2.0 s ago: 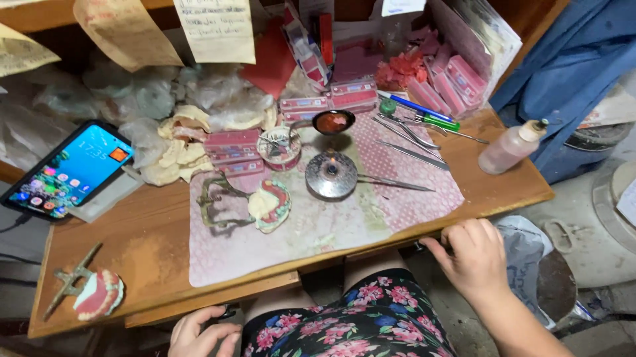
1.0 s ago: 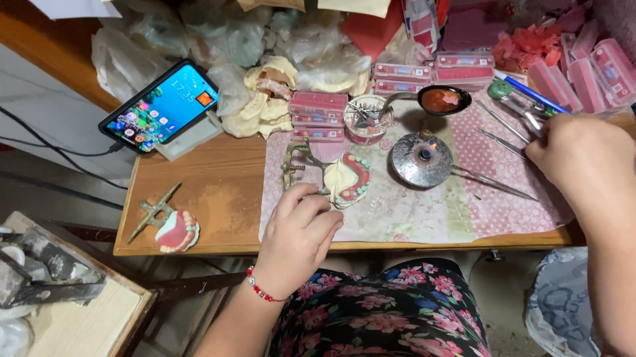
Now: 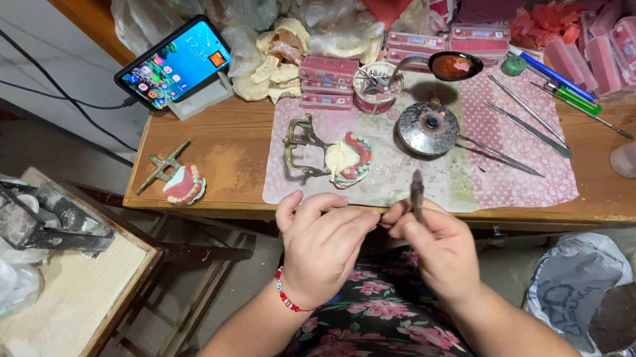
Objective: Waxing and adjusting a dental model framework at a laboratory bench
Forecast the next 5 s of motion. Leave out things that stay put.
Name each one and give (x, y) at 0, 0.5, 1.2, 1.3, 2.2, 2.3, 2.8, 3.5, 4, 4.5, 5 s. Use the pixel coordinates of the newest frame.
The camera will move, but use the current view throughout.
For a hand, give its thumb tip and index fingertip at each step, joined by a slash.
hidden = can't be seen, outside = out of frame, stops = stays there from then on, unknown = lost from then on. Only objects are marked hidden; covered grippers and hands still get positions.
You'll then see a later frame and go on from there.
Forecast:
metal pliers: (417, 200) (440, 205) (428, 230) (420, 231) (387, 244) (387, 244) (391, 244) (394, 256) (393, 250) (394, 255) (392, 258)
small wire clasp: (383, 213) (394, 226) (389, 239) (375, 234) (366, 232) (366, 233) (374, 234) (383, 251) (381, 245) (382, 249) (382, 254)
left hand: (362, 220)/(378, 215) (358, 221)/(368, 214) (386, 244)/(375, 243) (376, 240)/(366, 238) (363, 237)/(355, 240) (363, 238)/(357, 241) (370, 237)/(371, 229) (377, 255)/(377, 251) (377, 248)/(377, 244) (380, 254)/(377, 248) (379, 256)/(376, 253)
right hand: (405, 228)/(395, 234) (402, 227)/(404, 227) (395, 247)/(393, 233) (395, 247)/(389, 242) (393, 250)/(367, 247) (393, 250)/(369, 249) (402, 248)/(383, 260) (381, 249)/(379, 255) (384, 243)/(379, 247) (383, 250)/(381, 262) (380, 256)/(381, 278)

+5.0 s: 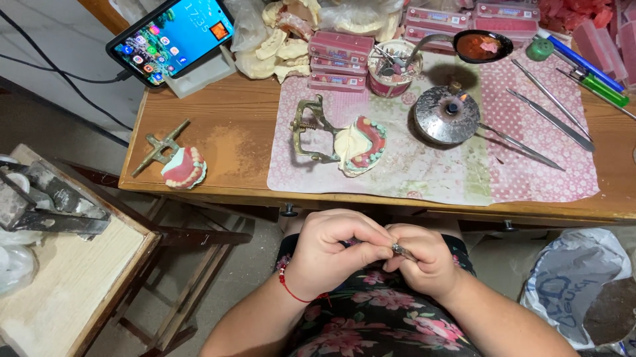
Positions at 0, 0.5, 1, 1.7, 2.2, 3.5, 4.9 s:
metal pliers: (403, 252) (420, 218) (425, 212) (430, 216) (392, 252) (396, 238) (395, 239)
small wire clasp: (393, 247) (384, 234) (391, 243) (383, 231) (374, 240) (381, 234) (378, 226)
left hand: (392, 250)/(388, 247) (380, 241)/(379, 237) (392, 249)/(389, 244) (379, 234)/(374, 233) (366, 240)/(365, 238) (375, 234)/(373, 233) (372, 231)/(370, 230)
right hand: (390, 248)/(390, 272) (396, 242)/(386, 241) (395, 245)/(395, 248) (393, 250)/(393, 241) (393, 261)/(370, 267) (397, 270)/(367, 253) (399, 261)/(372, 253)

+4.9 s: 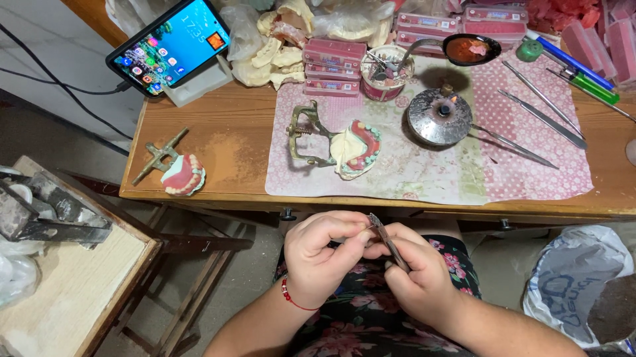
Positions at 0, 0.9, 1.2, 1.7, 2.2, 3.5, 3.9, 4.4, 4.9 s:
metal pliers: (387, 240) (389, 243) (391, 256) (391, 252) (386, 245) (482, 176) (488, 179) stops
small wire clasp: (371, 228) hidden hidden hidden (367, 232) (374, 224) (381, 244) hidden hidden
left hand: (364, 233)/(362, 232) (373, 231)/(379, 221) (378, 242)/(380, 237) (375, 243)/(379, 233) (363, 235)/(361, 235) (363, 225)/(365, 224) (373, 238)/(374, 241) (368, 197)/(365, 197) (358, 160)/(352, 158)
right hand: (394, 262)/(366, 254) (395, 254)/(375, 261) (384, 262)/(381, 284) (380, 265)/(384, 287) (388, 259)/(374, 271) (471, 183)/(494, 185) (386, 243)/(389, 243) (378, 206)/(382, 207) (370, 174)/(373, 151)

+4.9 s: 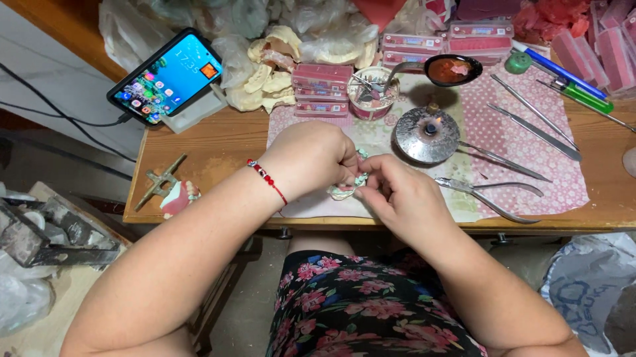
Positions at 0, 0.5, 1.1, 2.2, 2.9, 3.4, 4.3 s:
small wire clasp: hidden hidden hidden hidden hidden (369, 171) (428, 235)
left hand: (349, 178)/(344, 176) (348, 176)/(345, 177) (342, 170)/(341, 172) (327, 179)/(329, 186) (343, 176)/(338, 182) (355, 173)/(352, 177) (422, 235)/(423, 228)
right hand: (362, 191)/(364, 169) (359, 192)/(363, 171) (362, 190)/(363, 171) (361, 189)/(357, 172) (361, 190)/(360, 173) (368, 189)/(366, 169) (421, 252)/(427, 243)

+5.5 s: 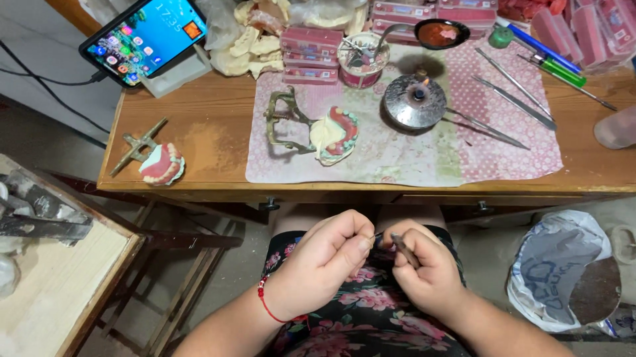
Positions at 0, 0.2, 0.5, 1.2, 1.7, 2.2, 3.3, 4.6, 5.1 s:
metal pliers: (405, 251) (385, 248) (376, 249) (378, 253) (385, 242) (383, 240) (391, 271) (546, 39) (546, 39)
small wire clasp: (378, 235) (367, 241) (360, 244) hidden hidden (370, 227) (379, 257) (317, 109) (320, 108)
long metal wax spatula: (488, 129) (488, 129) (488, 129) (488, 129) (488, 129) (488, 129) (488, 129) (489, 130) (499, 116)
left hand: (363, 228)/(361, 238) (357, 238)/(354, 248) (353, 248)/(348, 259) (356, 249)/(354, 261) (375, 247)/(370, 235) (360, 227)/(367, 225) (377, 254)/(376, 257) (305, 110)/(307, 109) (309, 112)/(311, 111)
right hand: (424, 216)/(418, 216) (398, 233)/(389, 233) (379, 248)/(365, 251) (378, 248)/(369, 261) (387, 243)/(382, 248) (393, 241)/(379, 244) (388, 287)/(400, 305) (500, 135)/(494, 139) (486, 110)/(485, 99)

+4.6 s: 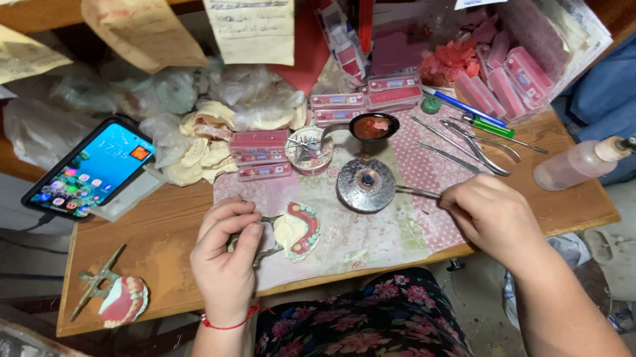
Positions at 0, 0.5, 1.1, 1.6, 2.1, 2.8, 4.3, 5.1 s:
long metal wax spatula: (437, 195) (433, 195) (418, 190) (434, 147) (429, 142) (342, 262) (424, 184) (347, 270)
right hand: (448, 200)/(443, 205) (426, 192)/(423, 178) (432, 186)/(417, 182) (443, 141)/(438, 142) (445, 136)/(436, 137) (355, 274)/(345, 263) (441, 181)/(428, 177) (360, 282)/(348, 275)

